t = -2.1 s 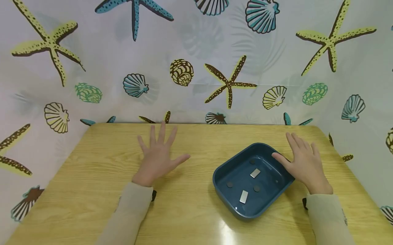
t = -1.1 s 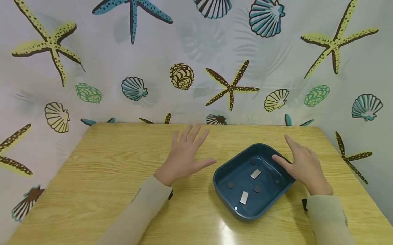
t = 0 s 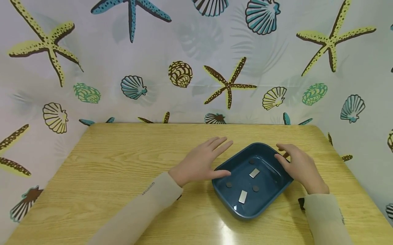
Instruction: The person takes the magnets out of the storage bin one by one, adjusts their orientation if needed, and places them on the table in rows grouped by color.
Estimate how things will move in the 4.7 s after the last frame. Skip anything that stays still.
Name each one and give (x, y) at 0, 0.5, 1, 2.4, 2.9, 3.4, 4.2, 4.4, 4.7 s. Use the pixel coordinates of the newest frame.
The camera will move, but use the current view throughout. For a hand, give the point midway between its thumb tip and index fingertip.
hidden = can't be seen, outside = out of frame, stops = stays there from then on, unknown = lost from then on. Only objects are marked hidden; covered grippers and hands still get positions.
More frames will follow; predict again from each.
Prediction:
silver rectangular magnet: (243, 197) (243, 197) (243, 197) (241, 194) (238, 190) (237, 187) stops
left hand: (218, 154) (222, 161) (224, 166) (216, 156) (217, 153) (216, 150) (208, 153) (206, 155) (205, 160)

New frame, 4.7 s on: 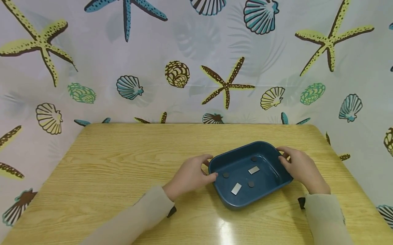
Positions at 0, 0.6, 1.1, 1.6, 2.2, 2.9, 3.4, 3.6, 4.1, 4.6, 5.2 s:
silver rectangular magnet: (236, 189) (236, 188) (234, 184) (233, 181) (233, 177) stops
left hand: (204, 161) (205, 161) (205, 156) (205, 152) (206, 146) (211, 143) (219, 149) (221, 153) (223, 159) (223, 163) (223, 168)

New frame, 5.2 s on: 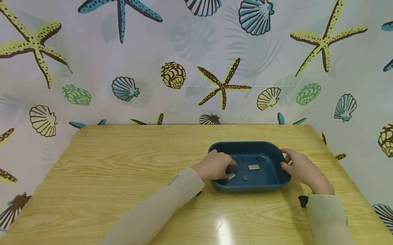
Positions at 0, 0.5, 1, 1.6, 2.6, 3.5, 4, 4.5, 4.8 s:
silver rectangular magnet: (231, 176) (232, 176) (233, 176) (234, 175) (237, 172) (220, 149) (204, 148) (198, 154) (195, 159)
left hand: (220, 169) (220, 172) (220, 172) (220, 173) (224, 169) (209, 147) (194, 144) (188, 150) (186, 153)

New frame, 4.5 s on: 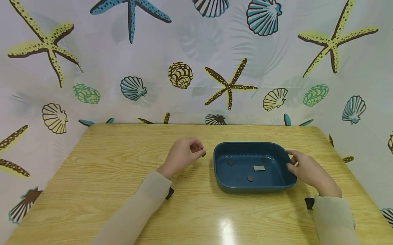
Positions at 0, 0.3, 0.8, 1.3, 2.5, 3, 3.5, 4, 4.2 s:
silver rectangular magnet: (203, 154) (201, 159) (198, 163) (198, 168) stops
left hand: (193, 149) (192, 152) (189, 156) (188, 160) (187, 164) (186, 163) (189, 159) (199, 152) (204, 150)

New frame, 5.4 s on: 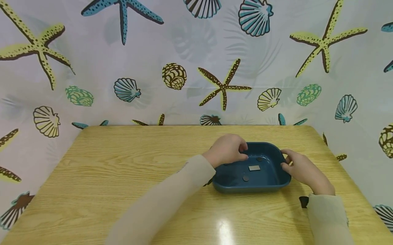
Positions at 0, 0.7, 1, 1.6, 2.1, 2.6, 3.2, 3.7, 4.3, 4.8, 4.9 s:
left hand: (232, 151) (241, 151) (243, 152) (243, 157) (242, 160) (240, 162) (239, 163) (240, 164) (239, 167) stops

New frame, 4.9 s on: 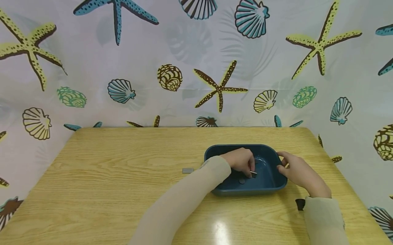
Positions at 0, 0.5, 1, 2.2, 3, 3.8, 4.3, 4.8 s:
silver rectangular magnet: (253, 172) (256, 167) (257, 159) (228, 147) (208, 147) (181, 153) (173, 159) (160, 163)
left hand: (236, 169) (238, 165) (238, 157) (214, 148) (196, 149) (172, 152) (164, 158) (153, 160)

